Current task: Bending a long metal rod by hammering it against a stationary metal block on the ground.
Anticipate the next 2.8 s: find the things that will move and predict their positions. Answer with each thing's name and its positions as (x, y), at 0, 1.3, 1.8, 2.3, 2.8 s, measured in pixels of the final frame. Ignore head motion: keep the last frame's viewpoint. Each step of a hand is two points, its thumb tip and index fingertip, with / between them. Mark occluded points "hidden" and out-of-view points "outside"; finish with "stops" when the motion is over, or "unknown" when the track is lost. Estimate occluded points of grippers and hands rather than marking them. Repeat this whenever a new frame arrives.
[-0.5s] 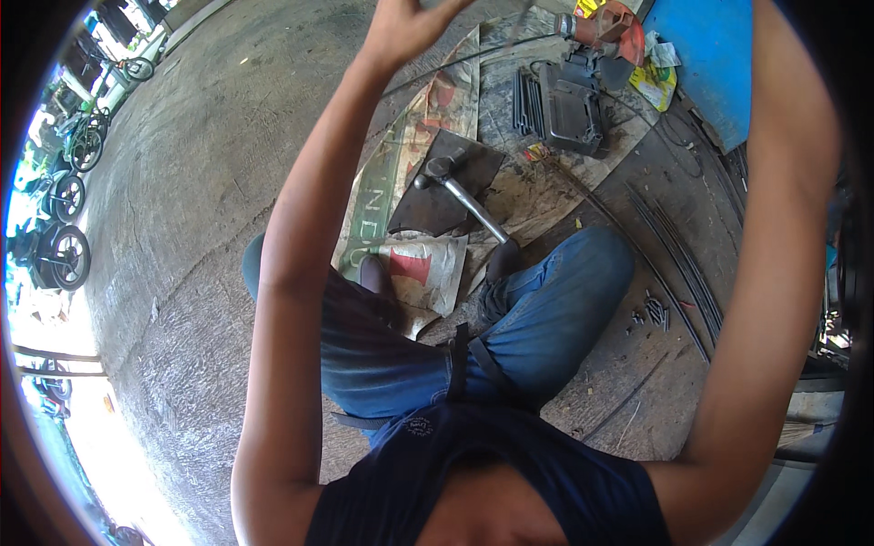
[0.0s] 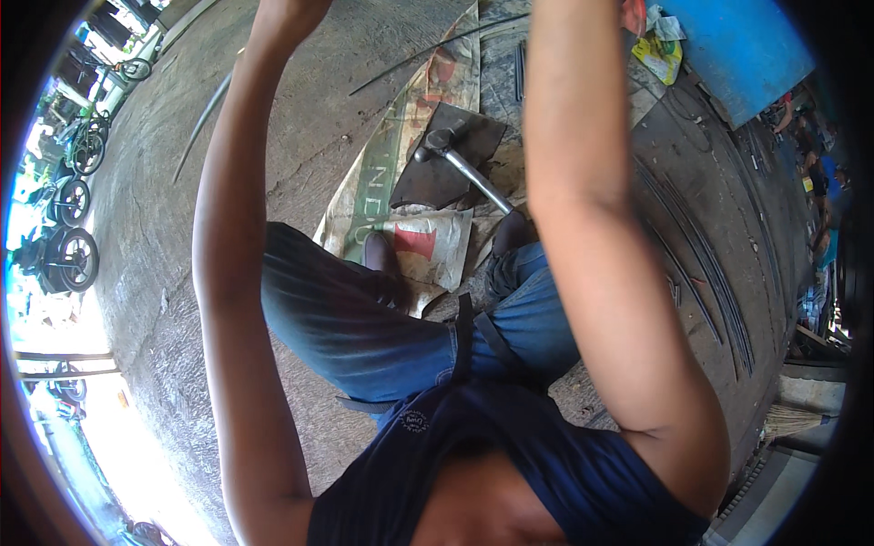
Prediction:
long thin metal rod: (208, 112) (336, 191) (338, 208) stops
left hand: outside (272, 226)/(249, 237) (281, 239)/(261, 252) (284, 236)/(271, 251) (309, 217)/(298, 227)
right hand: outside (365, 166)/(354, 178) (358, 182)/(351, 193) (362, 178)/(352, 187) (341, 190)/(329, 198)

